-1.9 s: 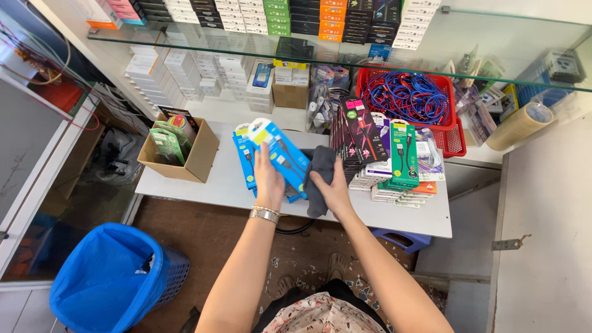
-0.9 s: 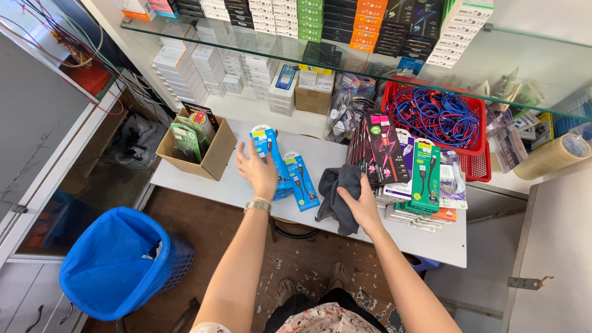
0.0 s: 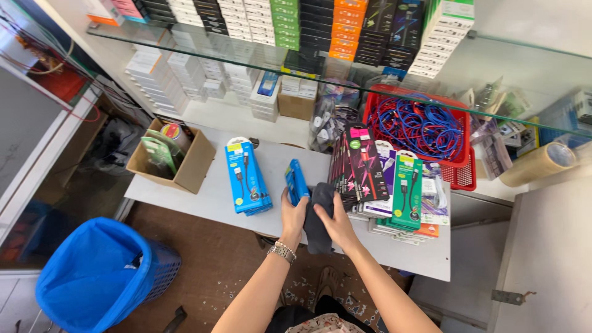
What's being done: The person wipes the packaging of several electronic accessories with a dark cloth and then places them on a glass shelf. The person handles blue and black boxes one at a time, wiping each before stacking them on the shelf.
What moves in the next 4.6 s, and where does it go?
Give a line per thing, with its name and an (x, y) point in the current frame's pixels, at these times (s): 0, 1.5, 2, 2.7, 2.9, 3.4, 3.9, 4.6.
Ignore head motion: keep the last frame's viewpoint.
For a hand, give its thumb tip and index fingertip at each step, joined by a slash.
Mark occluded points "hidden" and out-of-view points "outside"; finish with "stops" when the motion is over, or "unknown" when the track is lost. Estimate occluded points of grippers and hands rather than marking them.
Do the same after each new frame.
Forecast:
dark grey cloth: (320, 217) (298, 185) (296, 197) stops
blue cable box: (296, 182) (269, 203) (227, 184) hidden hidden hidden hidden hidden
stack of blue cable boxes: hidden hidden hidden (243, 169) (235, 164) (234, 163) (234, 159) (338, 121)
left hand: (307, 199)/(286, 186) (272, 187)/(267, 180) (215, 165)/(207, 159) (236, 165)/(245, 173) (230, 159)/(240, 161) (233, 186)/(211, 160) (234, 188)/(217, 162) (334, 147)/(327, 148)
right hand: (315, 205)/(333, 188) (288, 183)/(304, 161) (284, 193)/(297, 172) (246, 178)/(247, 184) (241, 175)/(243, 175) (242, 185)/(244, 162) (245, 185)/(249, 157) (346, 154)/(345, 147)

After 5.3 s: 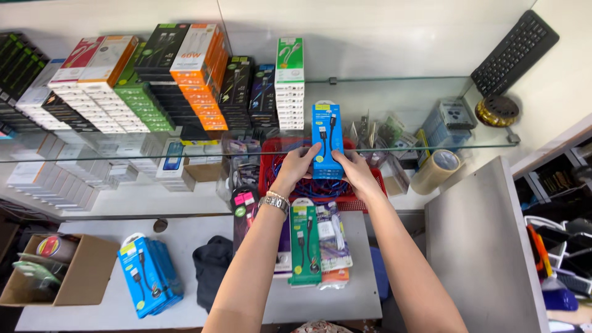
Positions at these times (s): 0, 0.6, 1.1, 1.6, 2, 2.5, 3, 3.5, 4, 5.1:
stack of blue cable boxes: (327, 141) (317, 99) (317, 95) (320, 111) stops
stack of blue cable boxes: (148, 276) (148, 276) (148, 276) (148, 276) (148, 276) (141, 274) (160, 264) (133, 250) (131, 241) (314, 153)
left hand: (318, 146)/(316, 152) (310, 127)/(302, 121) (310, 121)/(317, 119) (294, 138)/(301, 134) (235, 178)/(243, 171) (125, 259)/(107, 257) (151, 274)/(163, 273) (124, 273)/(122, 264) (126, 273)/(112, 254) (305, 163)/(300, 157)
right hand: (335, 153)/(335, 154) (320, 106)/(322, 118) (323, 109)/(325, 106) (318, 131)/(322, 124) (248, 175)/(248, 171) (158, 250)/(165, 240) (154, 281)/(162, 284) (166, 247)/(174, 243) (155, 246)/(153, 246) (315, 179)/(321, 166)

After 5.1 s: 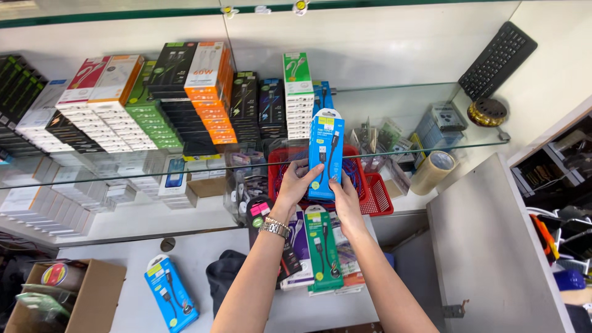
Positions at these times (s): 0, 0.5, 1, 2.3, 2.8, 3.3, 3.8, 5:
stack of blue cable boxes: (326, 155) (324, 105) (321, 89) (319, 98) stops
stack of blue cable boxes: (171, 293) (171, 293) (171, 293) (171, 293) (171, 293) (166, 288) (160, 285) (151, 249)
left hand: (320, 166)/(312, 160) (316, 129)/(311, 126) (309, 109)/(314, 102) (271, 158)/(280, 153) (165, 234)/(175, 225) (153, 295)/(154, 300) (153, 300)/(148, 294) (127, 275)/(149, 271)
right hand: (332, 180)/(334, 167) (332, 117)/(331, 117) (330, 103)/(335, 96) (312, 152)/(317, 139) (200, 221)/(204, 207) (181, 288)/(187, 290) (166, 310)/(169, 298) (156, 261)/(164, 257)

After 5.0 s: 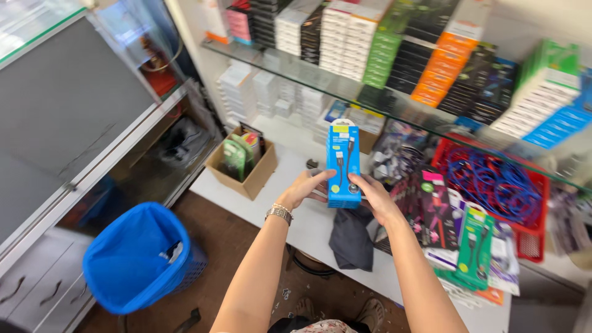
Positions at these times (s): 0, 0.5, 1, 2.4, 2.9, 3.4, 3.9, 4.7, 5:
dark grey cloth: (352, 237) (352, 237) (352, 237) (352, 237) (352, 237) (352, 237) (352, 237) (424, 211) (426, 218)
stack of blue cable boxes: (343, 164) (460, 163) outside outside outside stops
left hand: (334, 172)/(334, 180) (452, 165)/(437, 175) (582, 124)/(569, 135) (557, 60)/(546, 48) (556, 54)/(548, 43) (482, 130)/(488, 128) (354, 193)/(353, 191) (403, 159)/(406, 159) (441, 190)/(438, 180)
right hand: (353, 175)/(348, 176) (486, 180)/(461, 179) outside outside outside (553, 171)/(544, 165) (386, 200)/(382, 192) (447, 204)/(468, 197) (431, 215)/(477, 191)

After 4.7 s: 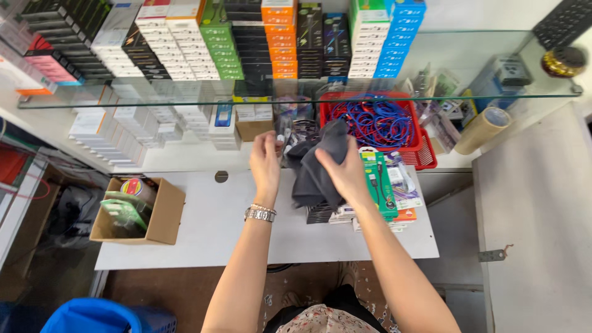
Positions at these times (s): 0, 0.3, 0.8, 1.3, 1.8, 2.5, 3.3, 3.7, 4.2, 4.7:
dark grey cloth: (319, 168) (337, 170) (325, 160) (287, 167) (237, 205) (267, 208) (339, 175) (335, 184) (287, 220) (259, 242)
black and pink cable box: hidden hidden (290, 131) (266, 193) (242, 213) (224, 208) (242, 231) stops
black and pink cable box: hidden hidden hidden hidden (324, 166) (324, 166) (324, 166) (318, 151) (269, 211) (258, 229)
left hand: (269, 135)/(275, 132) (315, 146)/(313, 138) (285, 139)/(309, 136) (273, 182)/(273, 166) (249, 197)/(248, 177) (216, 197)/(211, 198) (310, 167)/(306, 160) (311, 159)/(305, 152) (271, 204)/(274, 196) (258, 238)/(255, 218)
right hand: (319, 157)/(336, 142) (318, 170)/(343, 133) (317, 161)/(331, 130) (297, 136)/(304, 129) (256, 161)/(256, 153) (284, 174)/(290, 163) (349, 154)/(361, 147) (326, 171)/(343, 155) (288, 190)/(300, 173) (271, 205)/(279, 183)

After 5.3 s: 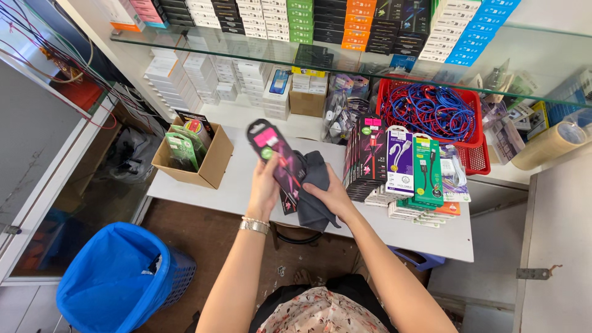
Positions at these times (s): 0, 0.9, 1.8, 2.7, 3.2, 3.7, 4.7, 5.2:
dark grey cloth: (314, 191) (337, 180) (373, 159) (356, 148) (328, 187) (329, 186) (386, 165) (370, 153)
black and pink cable box: (278, 159) (288, 182) (284, 182) (284, 182) (284, 182) hidden hidden hidden
black and pink cable box: (373, 149) (373, 149) (341, 135) (335, 167) (263, 158) (280, 180) (293, 178) (293, 178)
black and pink cable box: hidden hidden (365, 143) (365, 143) (365, 143) (365, 143) (360, 139) (343, 173)
left hand: (275, 154)/(277, 147) (289, 173)/(271, 159) (335, 146)/(331, 138) (333, 179)/(332, 163) (258, 157)/(249, 148) (272, 178)/(262, 172) (352, 154)/(347, 149) (333, 168)/(323, 147)
right hand: (303, 184)/(310, 165) (332, 170)/(343, 156) (369, 151)/(384, 139) (356, 134)/(368, 118) (326, 184)/(333, 160) (322, 182)/(330, 164) (378, 160)/(400, 138) (374, 136)/(378, 123)

